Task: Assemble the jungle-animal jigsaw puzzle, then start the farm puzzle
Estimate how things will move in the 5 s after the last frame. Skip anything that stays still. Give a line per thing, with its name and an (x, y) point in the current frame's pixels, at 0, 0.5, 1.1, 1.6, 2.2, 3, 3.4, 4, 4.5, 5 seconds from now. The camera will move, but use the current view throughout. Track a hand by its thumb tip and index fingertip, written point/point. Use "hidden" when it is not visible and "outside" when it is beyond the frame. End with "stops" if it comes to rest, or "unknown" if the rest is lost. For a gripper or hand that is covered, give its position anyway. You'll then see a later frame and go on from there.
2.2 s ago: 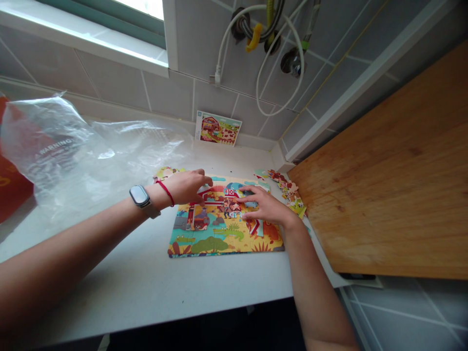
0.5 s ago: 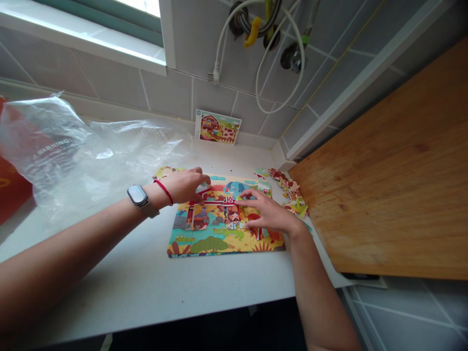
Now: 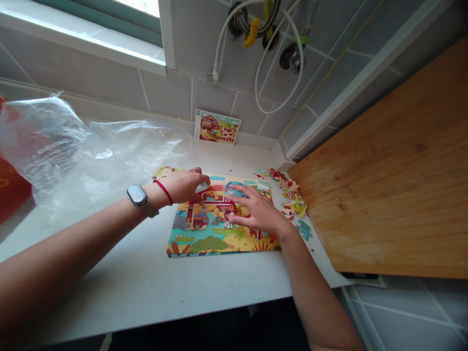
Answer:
red and white barn roof puzzle piece: (256, 229) (256, 229) (256, 229) (256, 229) (256, 229) (260, 216) (236, 192) (233, 191) (218, 191) (216, 193)
left hand: (202, 200)/(208, 185) (202, 200)/(208, 185) (202, 200)/(208, 186) (201, 182)/(209, 182) (195, 207)/(198, 194) (201, 227)/(207, 207) (202, 227)/(209, 215) (198, 229)/(207, 220) (198, 227)/(206, 220) (201, 222)/(209, 211)
right hand: (229, 223)/(224, 203) (226, 222)/(221, 209) (245, 187)/(239, 186) (262, 177)/(257, 177) (270, 173)/(264, 175) (259, 211)/(261, 209) (234, 188)/(234, 188) (236, 186)/(233, 187) (222, 186)/(221, 186) (220, 186)/(215, 187)

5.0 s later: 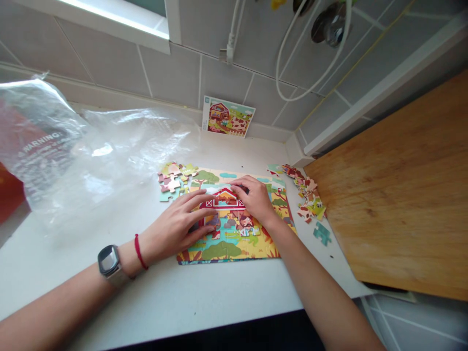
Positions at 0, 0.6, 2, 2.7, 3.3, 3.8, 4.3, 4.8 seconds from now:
barn door puzzle piece: hidden hidden hidden hidden hidden (294, 172) (292, 165) (249, 194)
left hand: (213, 226)/(221, 214) (217, 229)/(226, 212) (215, 234)/(216, 225) (281, 176)/(283, 162) (289, 178)/(289, 173) (289, 177)/(289, 170) (290, 166)/(284, 165) (232, 214)/(251, 210)
right hand: (232, 185)/(226, 186) (230, 196)/(225, 190) (279, 176)/(269, 174) (250, 189)/(248, 194) (248, 194)/(244, 191) (249, 189)/(245, 192) (255, 186)/(252, 195) (257, 188)/(244, 184)

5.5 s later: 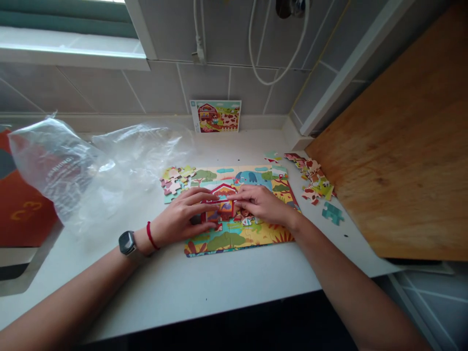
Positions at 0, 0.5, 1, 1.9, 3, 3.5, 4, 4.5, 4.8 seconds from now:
left hand: (215, 225)/(224, 208) (216, 235)/(222, 215) (214, 231)/(228, 227) (216, 231)/(222, 229) (215, 223)/(220, 213) (215, 221)/(225, 211) stops
right hand: (235, 204)/(223, 203) (233, 209)/(224, 206) (234, 210)/(230, 209) (232, 210)/(228, 207) (241, 192)/(236, 182) stops

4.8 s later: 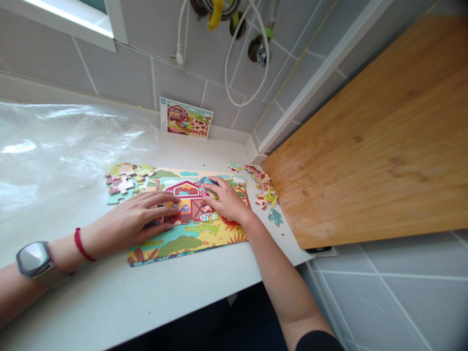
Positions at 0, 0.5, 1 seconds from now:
right hand: (203, 198)/(200, 186) (206, 194)/(206, 180) (215, 187)/(229, 174)

